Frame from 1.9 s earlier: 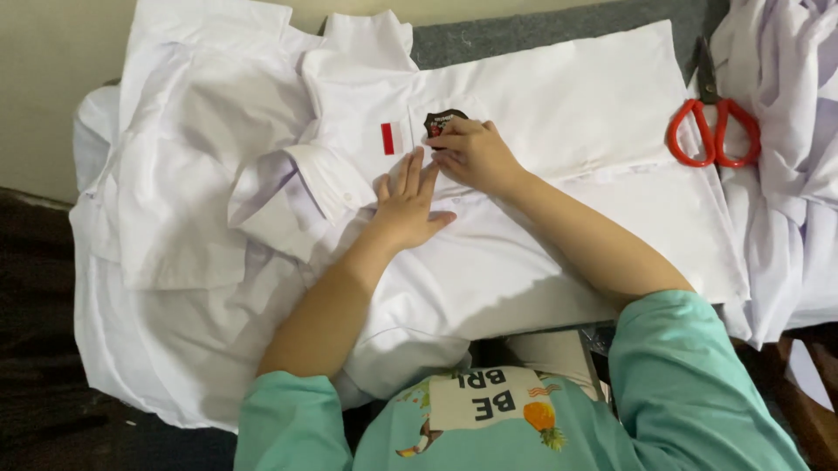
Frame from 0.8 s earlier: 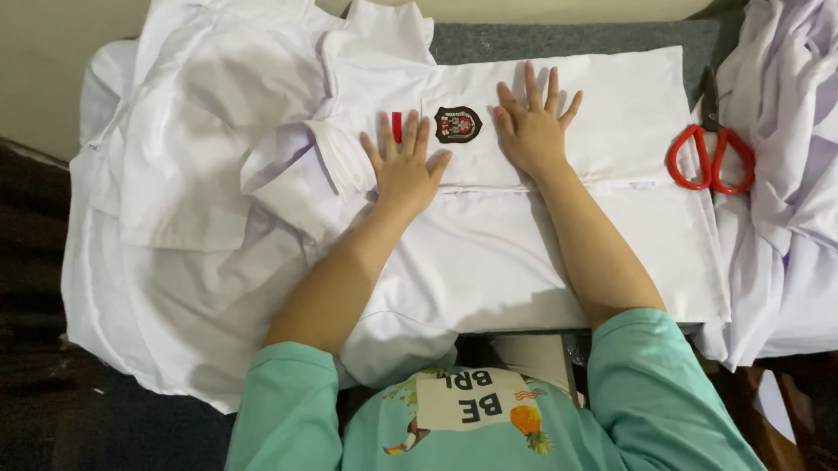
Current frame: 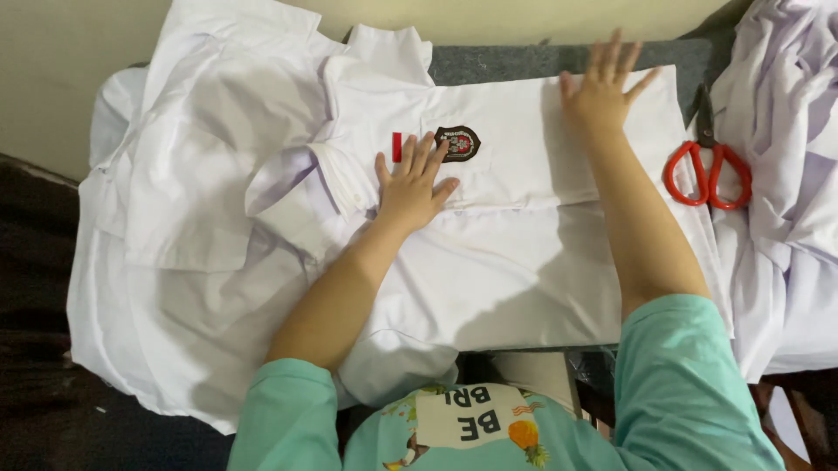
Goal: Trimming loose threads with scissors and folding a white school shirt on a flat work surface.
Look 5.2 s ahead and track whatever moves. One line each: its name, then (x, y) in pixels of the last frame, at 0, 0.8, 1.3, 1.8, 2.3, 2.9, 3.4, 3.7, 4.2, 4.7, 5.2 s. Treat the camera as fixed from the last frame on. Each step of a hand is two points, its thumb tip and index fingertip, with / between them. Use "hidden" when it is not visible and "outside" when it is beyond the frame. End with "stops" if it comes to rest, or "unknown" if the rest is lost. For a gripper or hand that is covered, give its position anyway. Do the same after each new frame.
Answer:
left hand: (456, 181)/(445, 141) (445, 169)/(430, 136) (451, 218)/(457, 199) (454, 197)/(456, 195) (454, 200)/(457, 198) (453, 201)/(455, 198) (452, 202)/(458, 191) (457, 210)/(457, 204) (458, 209)/(454, 207) (459, 218)/(457, 207) (454, 208)/(460, 192)
right hand: (551, 73)/(594, 39) (659, 87)/(677, 70) (474, 231)/(477, 224) (464, 225)/(462, 213) (462, 227)/(456, 220) (463, 226)/(459, 215) (466, 226)/(465, 214) (471, 222)/(470, 207) (465, 224)/(467, 213) stops

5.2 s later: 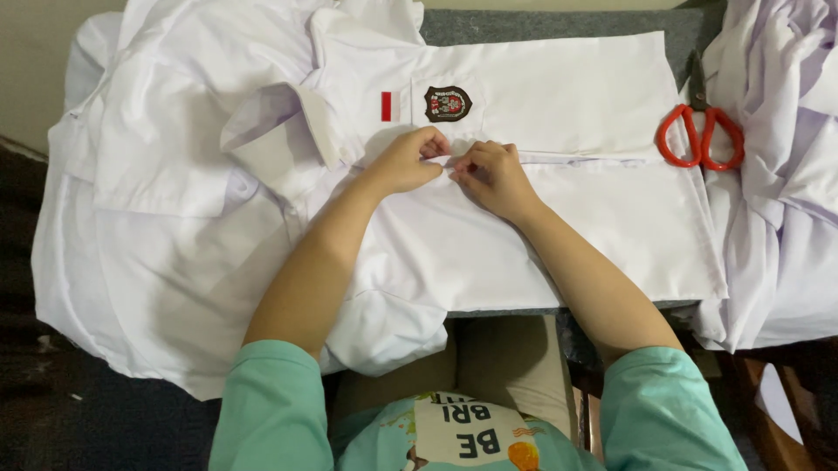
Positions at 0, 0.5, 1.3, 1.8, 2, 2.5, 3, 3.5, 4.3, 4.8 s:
left hand: (442, 170)/(449, 154) (448, 165)/(450, 157) (452, 166)/(452, 159) (449, 170)/(448, 155) (450, 167)/(447, 158) (451, 169)/(448, 160) (455, 174)/(448, 145) (416, 148)/(378, 113) (506, 166)/(505, 157) (508, 165)/(507, 160)
right hand: (456, 180)/(458, 174) (458, 173)/(460, 169) (456, 170)/(463, 157) (455, 169)/(461, 168) (453, 169)/(460, 169) (453, 165)/(462, 165) (465, 178)/(470, 155) (512, 181)/(516, 171) (518, 175)/(526, 165) (513, 183)/(515, 174)

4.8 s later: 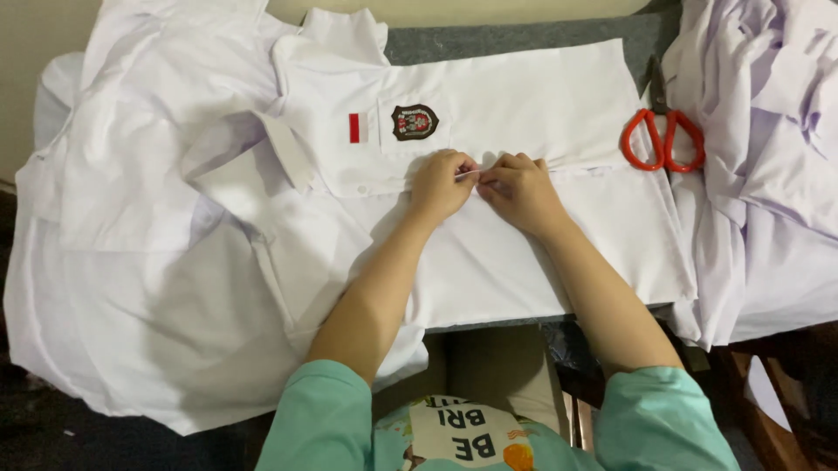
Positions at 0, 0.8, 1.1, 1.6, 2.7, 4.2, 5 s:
left hand: (477, 173)/(475, 169) (475, 165)/(478, 158) (477, 165)/(478, 159) (477, 170)/(479, 164) (480, 178)/(480, 167) (414, 146)/(394, 128) (384, 138)/(357, 113)
right hand: (482, 191)/(483, 182) (482, 195)/(484, 183) (487, 184)/(489, 178) (489, 174)/(493, 174) (486, 175)/(494, 177) (485, 184)/(493, 175) (574, 142)/(579, 114)

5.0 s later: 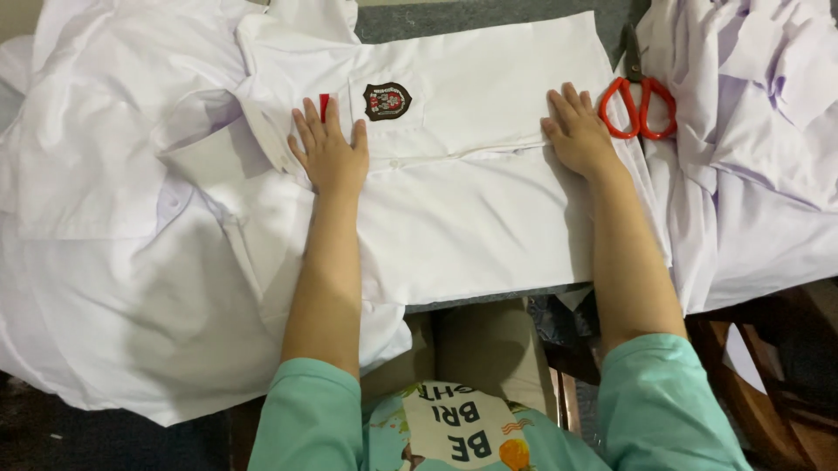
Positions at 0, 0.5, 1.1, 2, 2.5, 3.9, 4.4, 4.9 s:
left hand: (359, 122)/(330, 97) (523, 160)/(527, 142) (512, 141)/(514, 135) (513, 142)/(516, 135) (516, 143)/(520, 137) (518, 150)/(519, 144) (520, 154)/(521, 133) (522, 157)/(515, 121)
right hand: (548, 119)/(553, 92) (616, 120)/(636, 103) (527, 160)/(522, 148) (526, 162)/(525, 150) (528, 156)/(527, 146) (533, 144)/(550, 136) (611, 106)/(626, 113) (620, 115)/(652, 99)

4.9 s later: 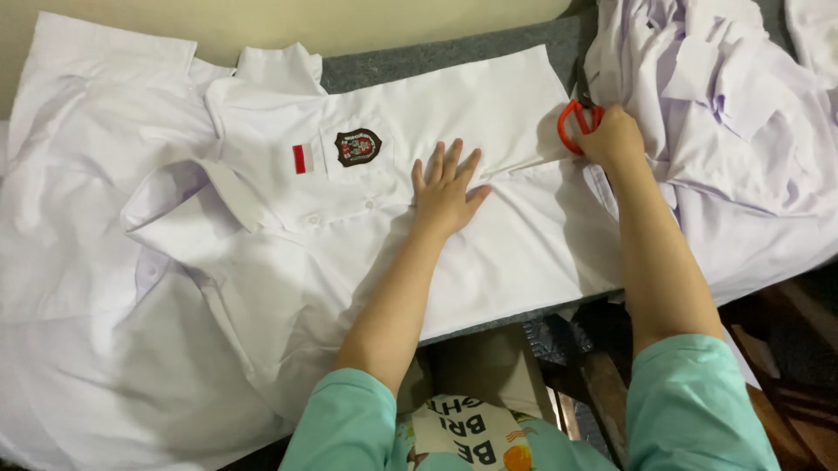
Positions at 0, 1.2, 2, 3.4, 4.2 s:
red-handled scissors: (587, 110) (571, 74) (574, 78) (598, 77) (598, 77)
left hand: (487, 188)/(477, 154) (574, 222)/(554, 184) (259, 244)/(200, 215) (195, 203)/(165, 193) (245, 235)/(215, 211)
right hand: (578, 136)/(606, 120) (562, 130)/(575, 130) (571, 94)/(587, 84) (256, 308)/(247, 255) (530, 223)/(561, 199)

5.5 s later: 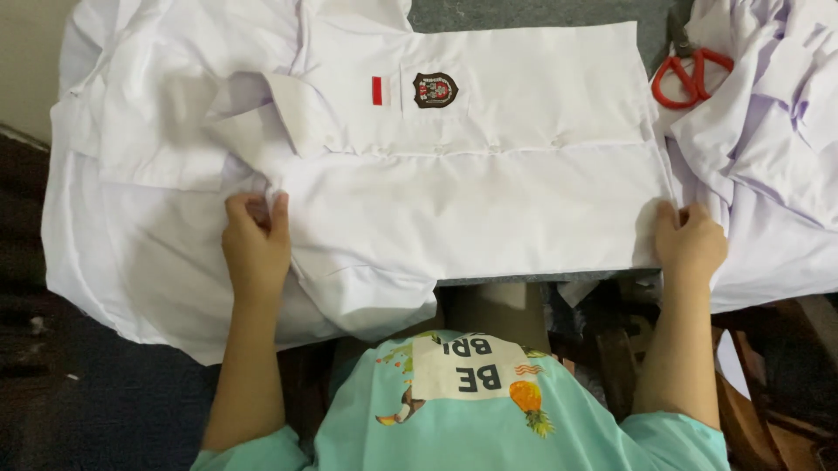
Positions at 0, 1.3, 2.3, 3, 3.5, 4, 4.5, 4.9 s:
left hand: (286, 201)/(265, 209) (320, 14)/(301, 12) (423, 63)/(408, 44) (392, 60)/(375, 33) (395, 60)/(376, 36) (446, 143)/(424, 108) (447, 208)/(423, 162) (427, 236)/(403, 200)
right hand: (666, 203)/(677, 223) (611, 31)/(634, 27) (488, 57)/(493, 33) (574, 37)/(584, 15) (603, 36)/(634, 24) (537, 123)/(545, 98) (584, 152)/(592, 122) (584, 161)/(611, 130)

